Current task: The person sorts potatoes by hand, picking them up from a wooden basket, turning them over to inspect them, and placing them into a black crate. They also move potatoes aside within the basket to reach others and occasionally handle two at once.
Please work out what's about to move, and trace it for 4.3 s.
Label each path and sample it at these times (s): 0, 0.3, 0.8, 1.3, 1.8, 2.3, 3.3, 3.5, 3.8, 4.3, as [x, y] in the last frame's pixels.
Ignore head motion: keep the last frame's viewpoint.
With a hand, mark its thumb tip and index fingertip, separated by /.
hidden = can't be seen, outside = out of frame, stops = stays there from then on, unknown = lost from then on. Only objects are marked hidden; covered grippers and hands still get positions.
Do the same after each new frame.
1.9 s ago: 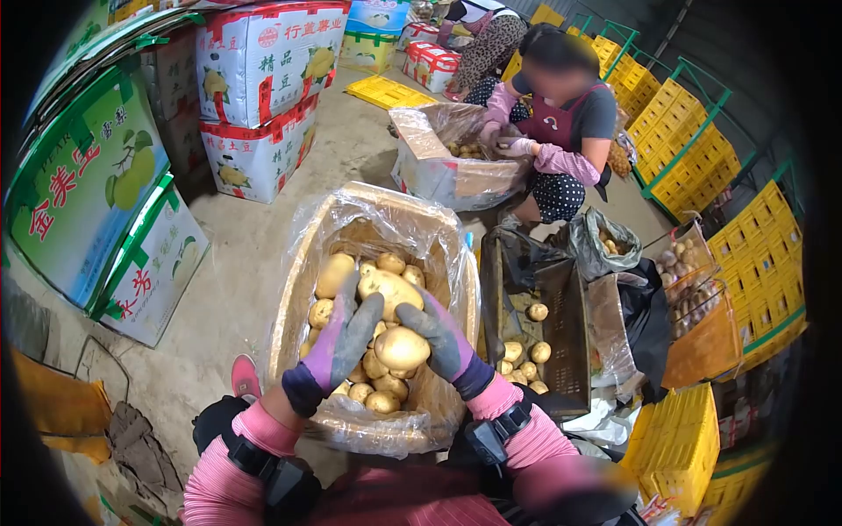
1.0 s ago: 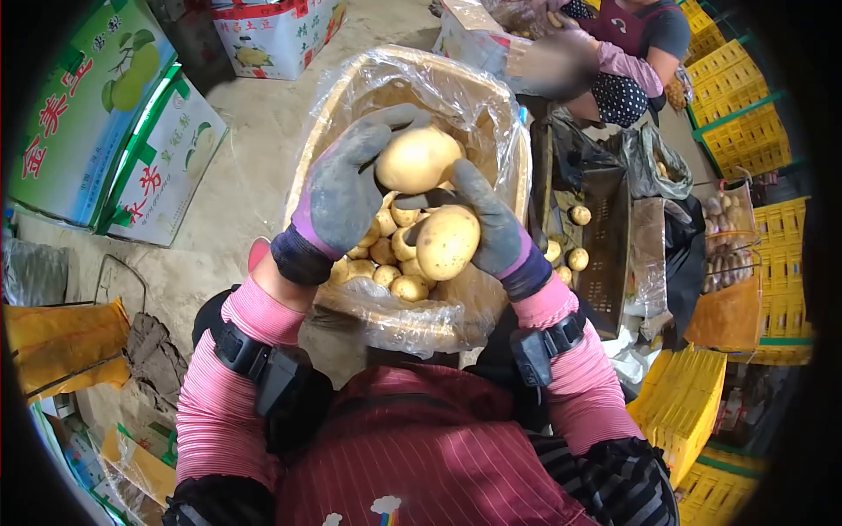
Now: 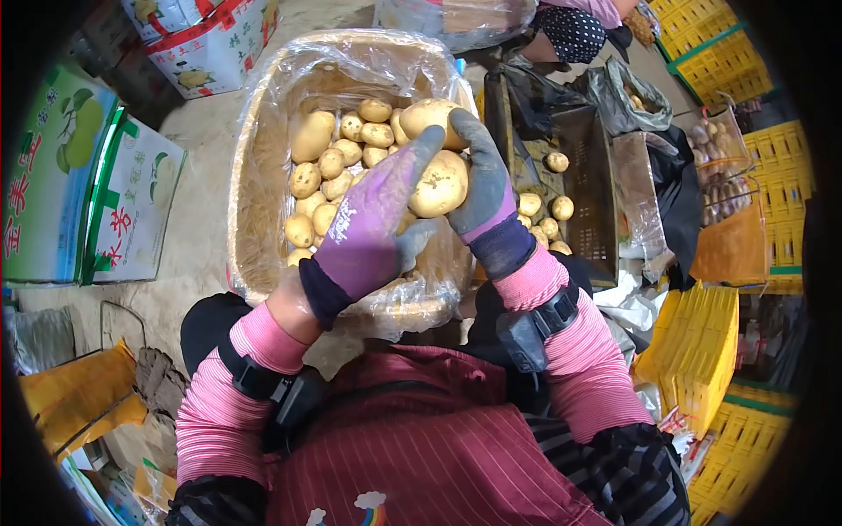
large oval yellow potato: [432, 121] [588, 110] hidden hidden hidden hidden hidden hidden hidden hidden
round speckled yellow potato: [438, 183] [587, 169] hidden hidden hidden hidden hidden hidden hidden hidden
yellow potato: hidden hidden hidden hidden [347, 222] [320, 187] [478, 117] [546, 166] hidden hidden
left hand: [427, 211]/[424, 130] [343, 140]/[329, 97] [211, 169]/[227, 130] [171, 262]/[163, 227] [163, 196]/[163, 159] [321, 215]/[311, 159] [288, 145]/[314, 131] [211, 151]/[242, 129] [138, 183]/[177, 138] [152, 218]/[165, 175]
right hand: [467, 112]/[439, 103] [609, 125]/[583, 114] [594, 179]/[585, 177] [359, 222]/[346, 218] [353, 233]/[344, 204] [331, 225]/[324, 147] [509, 106]/[472, 110] [549, 151]/[542, 149] [396, 123]/[389, 100] [351, 197]/[351, 181]

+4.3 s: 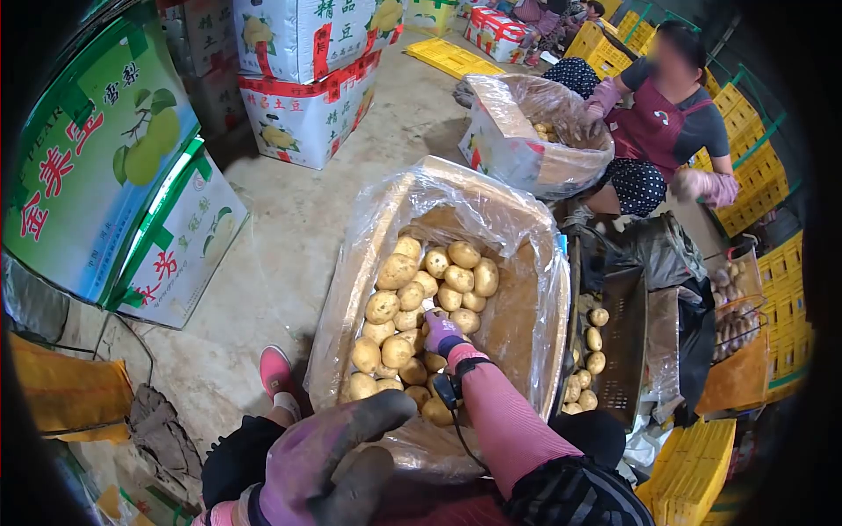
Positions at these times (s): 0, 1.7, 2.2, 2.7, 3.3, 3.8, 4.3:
round yellow potato: hidden [498, 327] [592, 337] [516, 436] [540, 434] [559, 418] [665, 379]
yellow potato: hidden [489, 401] [480, 373] [523, 383] [529, 375] [553, 360] [686, 331]
left hand: [371, 447]/[398, 407] [463, 415]/[432, 352] [495, 394]/[489, 339] [520, 375]/[523, 332] [516, 364]/[511, 326] [521, 364]/[521, 344] [508, 346]/[517, 324]
right hand: [426, 336]/[427, 320] [473, 379]/[494, 300] [612, 353]/[585, 310] [529, 401]/[511, 345] [577, 378]/[533, 345] [602, 355]/[543, 358] [702, 349]/[672, 329]

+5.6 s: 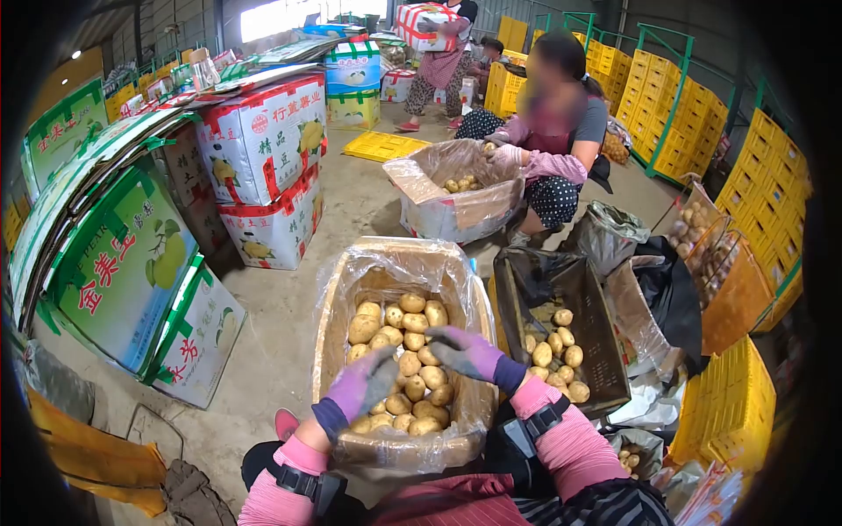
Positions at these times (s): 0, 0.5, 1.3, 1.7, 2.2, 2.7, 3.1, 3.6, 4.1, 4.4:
left hand: [391, 365]/[389, 351] [417, 402]/[413, 381] [354, 361]/[344, 328] [353, 372]/[347, 338] [353, 376]/[346, 338] [358, 378]/[352, 346] [359, 381]/[355, 349] [355, 381]/[355, 352] [387, 381]/[383, 351] [365, 368]/[367, 333]
right hand: [435, 349]/[433, 332] [446, 372]/[447, 353] [384, 416]/[380, 399] [406, 437]/[392, 425] [406, 439]/[398, 425] [421, 439]/[414, 424] [424, 438]/[418, 422] [408, 425]/[399, 409] [404, 429]/[408, 409] [377, 415]/[379, 385]

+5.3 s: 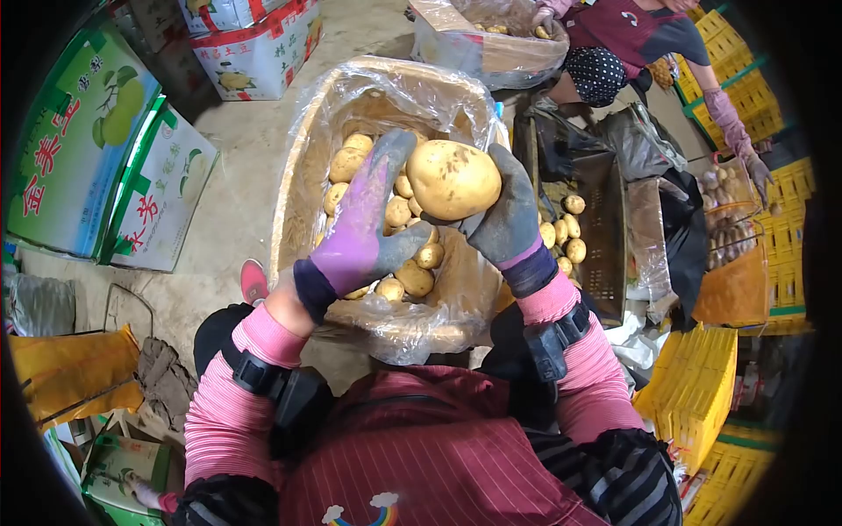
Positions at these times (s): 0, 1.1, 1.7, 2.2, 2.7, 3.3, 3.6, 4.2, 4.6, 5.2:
oval yellow potato: hidden hidden hidden [373, 212] [508, 216] hidden hidden hidden hidden hidden
round yellow potato: hidden hidden hidden hidden hidden hidden hidden [309, 220] [417, 280] [465, 239]
left hand: [422, 231]/[404, 140] [257, 185]/[296, 160] [176, 201]/[201, 173] [337, 245]/[325, 192] [368, 191]/[395, 191] [210, 191]/[252, 160] [154, 205]/[198, 163] [341, 235]/[317, 164] [445, 238]/[433, 187] [427, 206]/[439, 201]
right hand: [502, 149]/[455, 138] [592, 216]/[586, 192] [420, 263]/[417, 256] [384, 171]/[357, 192] [531, 188]/[498, 195] [417, 167]/[411, 158] [318, 260]/[323, 230] [396, 221]/[372, 168] [444, 282]/[457, 179] [518, 188]/[480, 190]

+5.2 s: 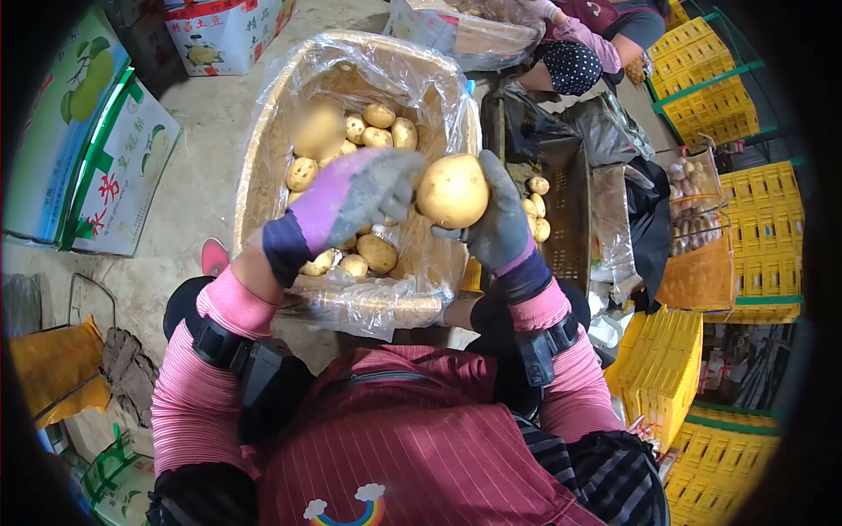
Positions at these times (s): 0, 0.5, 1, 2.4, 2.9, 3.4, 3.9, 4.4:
round yellow potato: [453, 191] [398, 240] hidden hidden hidden hidden hidden hidden
oval yellow potato: hidden hidden hidden [295, 205] [413, 203] hidden hidden hidden
long oval yellow potato: [378, 252] [378, 252] [378, 252] [378, 252] [378, 252] [378, 252] [371, 249] [348, 236]
left hand: [403, 168]/[413, 166] [179, 151]/[222, 116] [118, 168]/[153, 136] [307, 223]/[272, 160] [316, 172]/[326, 145] [263, 193]/[258, 142] [154, 174]/[168, 149] [203, 186]/[216, 156]
right hand: [494, 156]/[454, 158] [540, 159]/[539, 152] [285, 264]/[280, 244] [301, 237]/[296, 177] [441, 213]/[418, 173] [472, 156]/[478, 135] [366, 257]/[374, 247] [349, 242]/[346, 220]

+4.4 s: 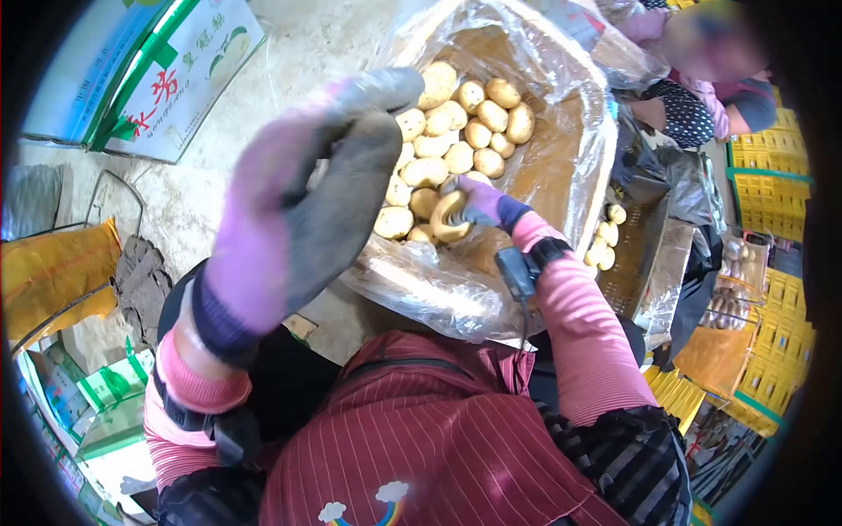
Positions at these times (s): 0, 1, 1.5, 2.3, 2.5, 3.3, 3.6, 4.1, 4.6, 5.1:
long oval yellow potato: [450, 217] [581, 221] [610, 261] hidden hidden hidden hidden hidden hidden hidden
large yellow potato: [422, 238] [422, 238] [422, 238] [433, 207] [436, 199] [583, 186] [575, 203] [631, 244] hidden hidden
left hand: [368, 138]/[397, 98] [532, 188]/[524, 204] [522, 161]/[535, 147] [424, 151]/[436, 95] [458, 196]/[469, 116] [558, 207]/[553, 124] [564, 235]/[558, 147] [537, 164]/[537, 119] [496, 169]/[489, 95] [505, 199]/[565, 122]
right hand: [449, 224]/[448, 195] [606, 232]/[580, 185] [641, 239]/[647, 231] [425, 242]/[418, 226] [437, 221]/[430, 193] [641, 205]/[580, 167] [623, 213]/[593, 171] [653, 247]/[644, 238] [409, 210]/[401, 189] [387, 223]/[373, 209]

